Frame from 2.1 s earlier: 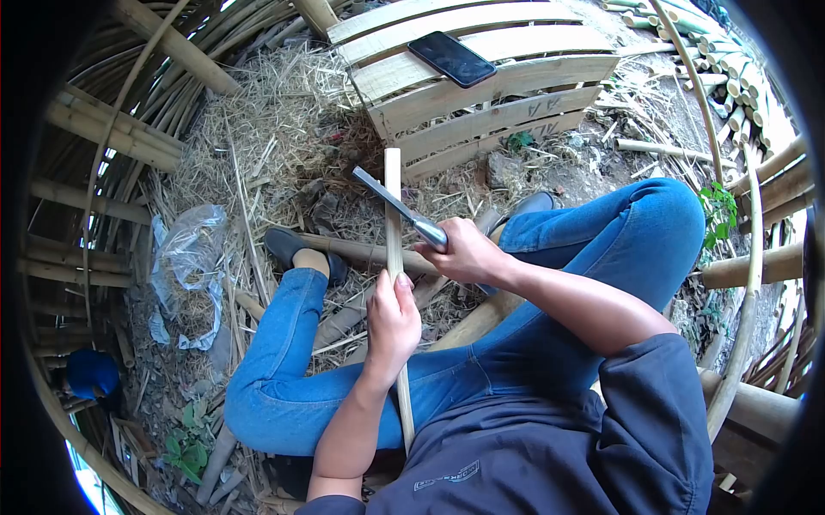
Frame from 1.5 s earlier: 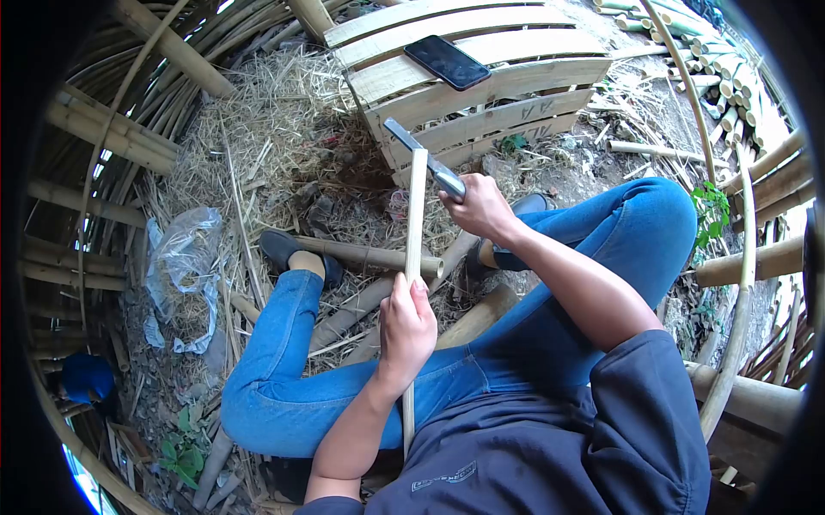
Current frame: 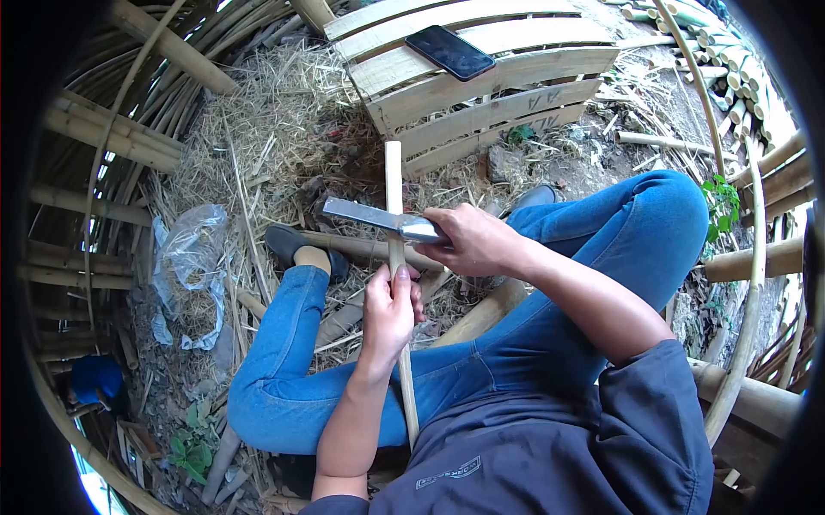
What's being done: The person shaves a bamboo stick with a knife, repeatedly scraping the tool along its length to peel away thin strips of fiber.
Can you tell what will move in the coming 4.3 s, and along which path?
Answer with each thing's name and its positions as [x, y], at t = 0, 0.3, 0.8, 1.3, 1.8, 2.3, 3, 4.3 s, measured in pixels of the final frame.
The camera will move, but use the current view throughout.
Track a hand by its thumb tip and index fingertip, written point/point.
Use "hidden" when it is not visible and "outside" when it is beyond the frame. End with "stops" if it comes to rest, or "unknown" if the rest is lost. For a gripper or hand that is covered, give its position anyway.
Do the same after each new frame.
steel knife with metal handle: [410, 227] [430, 222] [453, 185] [461, 165] [462, 155] [441, 197] [460, 162] [448, 179]
right hand: [426, 247]/[444, 239] [456, 234]/[459, 226] [475, 191]/[476, 189] [481, 178]/[483, 175] [447, 172]/[467, 186] [464, 205]/[466, 200] [482, 174]/[482, 169] [470, 190]/[470, 183]

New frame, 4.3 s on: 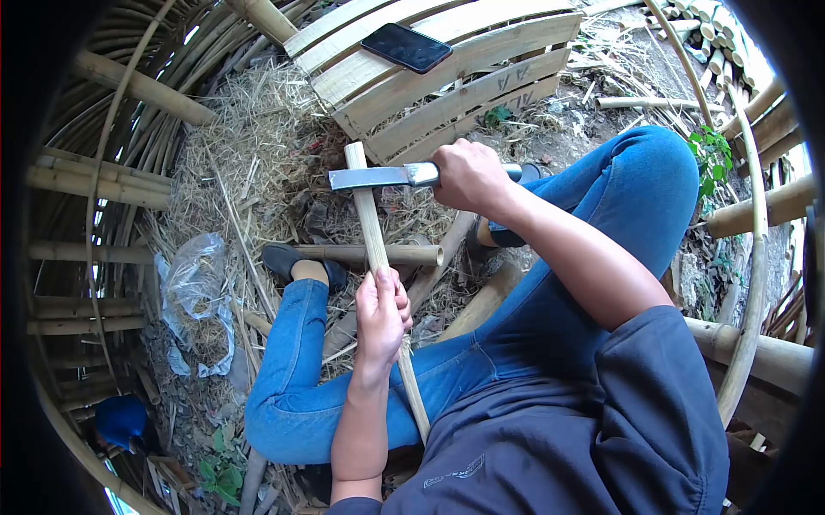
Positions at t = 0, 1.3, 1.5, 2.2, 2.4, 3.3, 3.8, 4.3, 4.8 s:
pale bamboo stick: [384, 290] [371, 291] [370, 288] [389, 290] [387, 289] [361, 289] [366, 290] [368, 290] [387, 290]
steel knife with metal handle: [421, 174] [406, 232] [403, 227] [427, 154] [436, 135] [406, 227] [409, 219] [411, 215] [421, 167]
left hand: [378, 265]/[395, 284] [373, 263]/[382, 281] [372, 264]/[383, 280] [394, 267]/[401, 285] [392, 268]/[401, 286] [339, 263]/[363, 268] [348, 268]/[374, 278] [349, 270]/[375, 279] [373, 271]/[397, 286]
right hand: [445, 181]/[444, 174] [432, 231]/[436, 226] [431, 224]/[432, 219] [454, 163]/[456, 156] [462, 150]/[465, 145] [430, 234]/[434, 227] [437, 218]/[432, 207] [429, 204]/[434, 201] [446, 172]/[446, 164]

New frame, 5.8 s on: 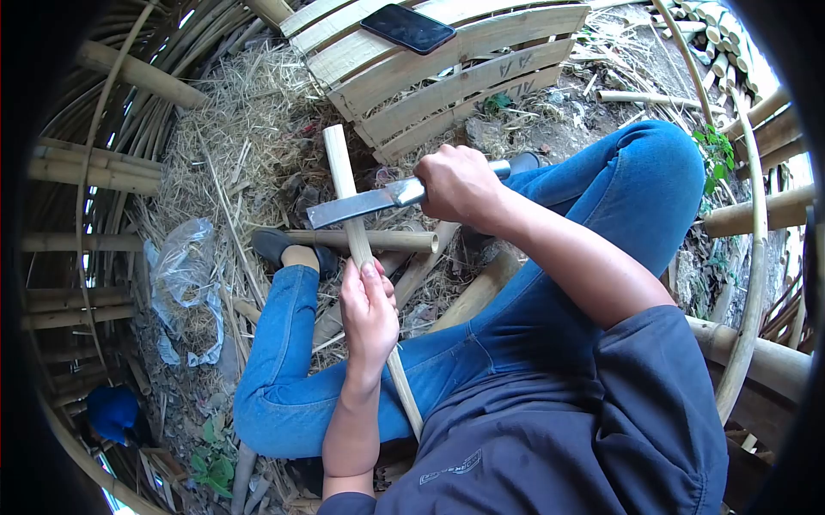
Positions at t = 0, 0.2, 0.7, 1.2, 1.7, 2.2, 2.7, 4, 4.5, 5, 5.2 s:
pale bamboo stick: [367, 277] [382, 280] [369, 284] [368, 286] [370, 287] [381, 290] [373, 283] [381, 283] [366, 282] [385, 281] [370, 278]
steel knife with metal handle: [406, 192] [422, 155] [410, 192] [404, 221] [404, 214] [422, 175] [431, 141] [424, 148] [409, 218] [422, 146] [413, 187]
left hand: [367, 262]/[384, 275] [384, 268]/[397, 279] [368, 258]/[378, 262] [368, 251]/[374, 258] [369, 254]/[371, 254] [383, 260]/[384, 271] [373, 257]/[380, 271] [382, 254]/[393, 273] [367, 251]/[380, 271] [388, 257]/[401, 276] [368, 251]/[384, 270]
right hand: [433, 194]/[431, 186] [447, 163]/[448, 155] [433, 199]/[436, 191] [429, 220]/[434, 216] [426, 205]/[434, 204] [445, 170]/[450, 172] [438, 152]/[443, 149] [442, 160]/[441, 154] [432, 216]/[432, 209] [441, 157]/[437, 150] [430, 192]/[426, 186]

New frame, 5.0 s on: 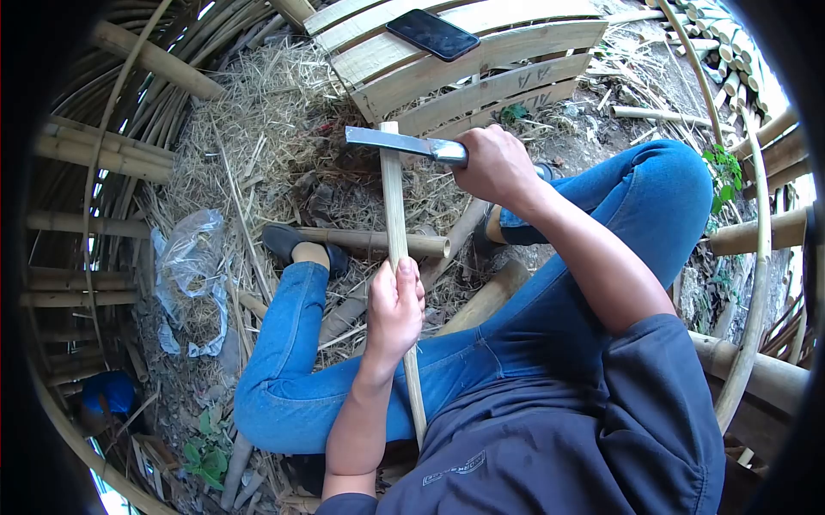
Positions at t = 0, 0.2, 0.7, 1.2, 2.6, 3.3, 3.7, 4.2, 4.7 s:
pale bamboo stick: [401, 281] [387, 277] [390, 279] [400, 279] [389, 283] [380, 279] [358, 258] [356, 262] [373, 266]
steel knife with metal handle: [443, 151] [433, 190] [425, 215] [440, 164] [431, 175] [336, 304] [278, 359] [314, 349] [421, 205]
left hand: [406, 257]/[417, 277] [387, 250]/[401, 270] [390, 244]/[401, 268] [409, 259]/[412, 278] [393, 267]/[398, 280] [384, 262]/[386, 275] [348, 259]/[356, 273] [351, 261]/[362, 269] [376, 247]/[387, 259]
right hand: [462, 163]/[458, 156] [449, 196]/[445, 190] [451, 212]/[454, 209] [461, 172]/[462, 166] [454, 179]/[452, 176] [375, 309]/[386, 279] [332, 335]/[317, 311] [362, 308]/[340, 289] [438, 211]/[443, 208]

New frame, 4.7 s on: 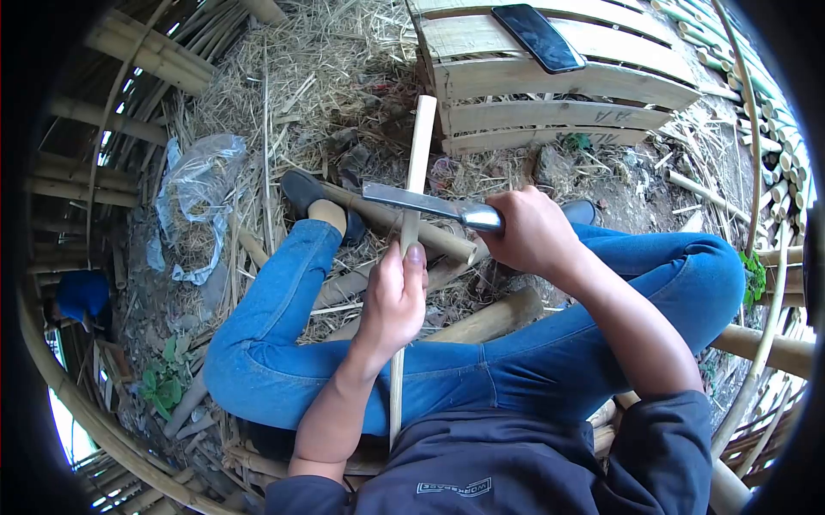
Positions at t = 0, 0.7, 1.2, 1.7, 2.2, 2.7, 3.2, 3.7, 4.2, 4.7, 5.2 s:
pale bamboo stick: [406, 264] [412, 276] [413, 278] [407, 276] [412, 278] [417, 289] [412, 281] [407, 280] [419, 278] [417, 280] [430, 281]
steel knife with metal handle: [476, 215] [508, 171] [471, 227] [502, 182] [484, 217] [533, 157] [480, 225] [480, 222] [479, 219] [489, 197] [536, 149]
left hand: [417, 246]/[421, 260] [424, 255]/[426, 273] [425, 253]/[430, 268] [418, 254]/[420, 274] [421, 252]/[421, 267] [433, 264]/[430, 279] [422, 253]/[420, 259] [419, 256]/[423, 264] [431, 260]/[432, 272] [427, 257]/[429, 273] [441, 266]/[442, 283]
right hand: [492, 228]/[497, 226] [524, 186]/[524, 180] [497, 232]/[498, 225] [509, 196]/[507, 190] [506, 222]/[507, 220] [542, 172]/[541, 166] [495, 224]/[500, 223] [495, 225]/[501, 213] [499, 223]/[503, 213] [513, 206]/[512, 201] [536, 161]/[545, 163]

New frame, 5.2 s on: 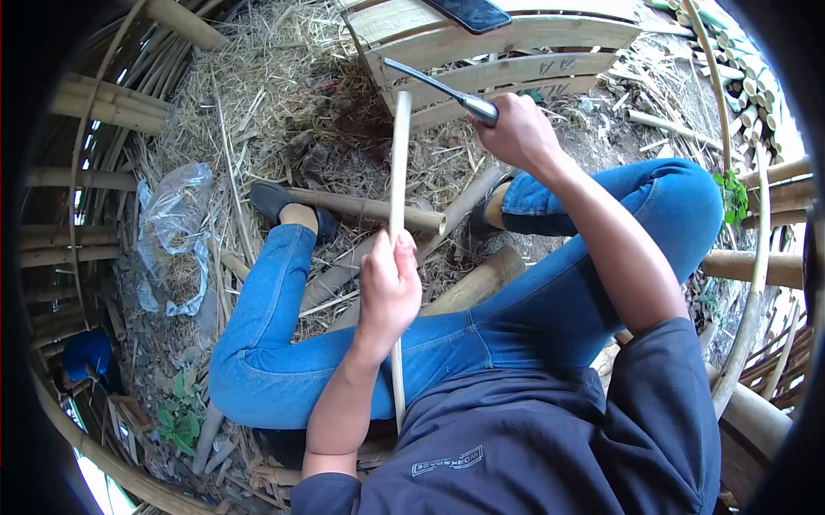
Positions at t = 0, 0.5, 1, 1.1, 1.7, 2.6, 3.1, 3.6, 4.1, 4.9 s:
pale bamboo stick: [396, 251] [384, 257] [385, 259] [395, 260] [380, 246] [391, 243] [382, 243] [397, 252] [379, 251] [379, 253]
steel knife with metal handle: [476, 107] [439, 160] [447, 133] [470, 108] [430, 172] [456, 113] [432, 156] [459, 119] [427, 183] [448, 125]
left hand: [402, 234]/[408, 251] [390, 233]/[392, 245] [394, 237]/[392, 248] [402, 241]/[400, 252] [385, 224]/[398, 244] [398, 227]/[408, 246] [383, 215]/[397, 237] [402, 226]/[412, 249] [378, 219]/[393, 242] [377, 221]/[393, 243]
right hand: [477, 118]/[488, 119] [467, 163]/[468, 160] [479, 137]/[482, 137] [496, 122]/[497, 118] [462, 176]/[460, 169] [483, 128]/[486, 122] [431, 170]/[452, 170] [482, 126]/[483, 122] [453, 185]/[451, 179] [467, 136]/[463, 130]

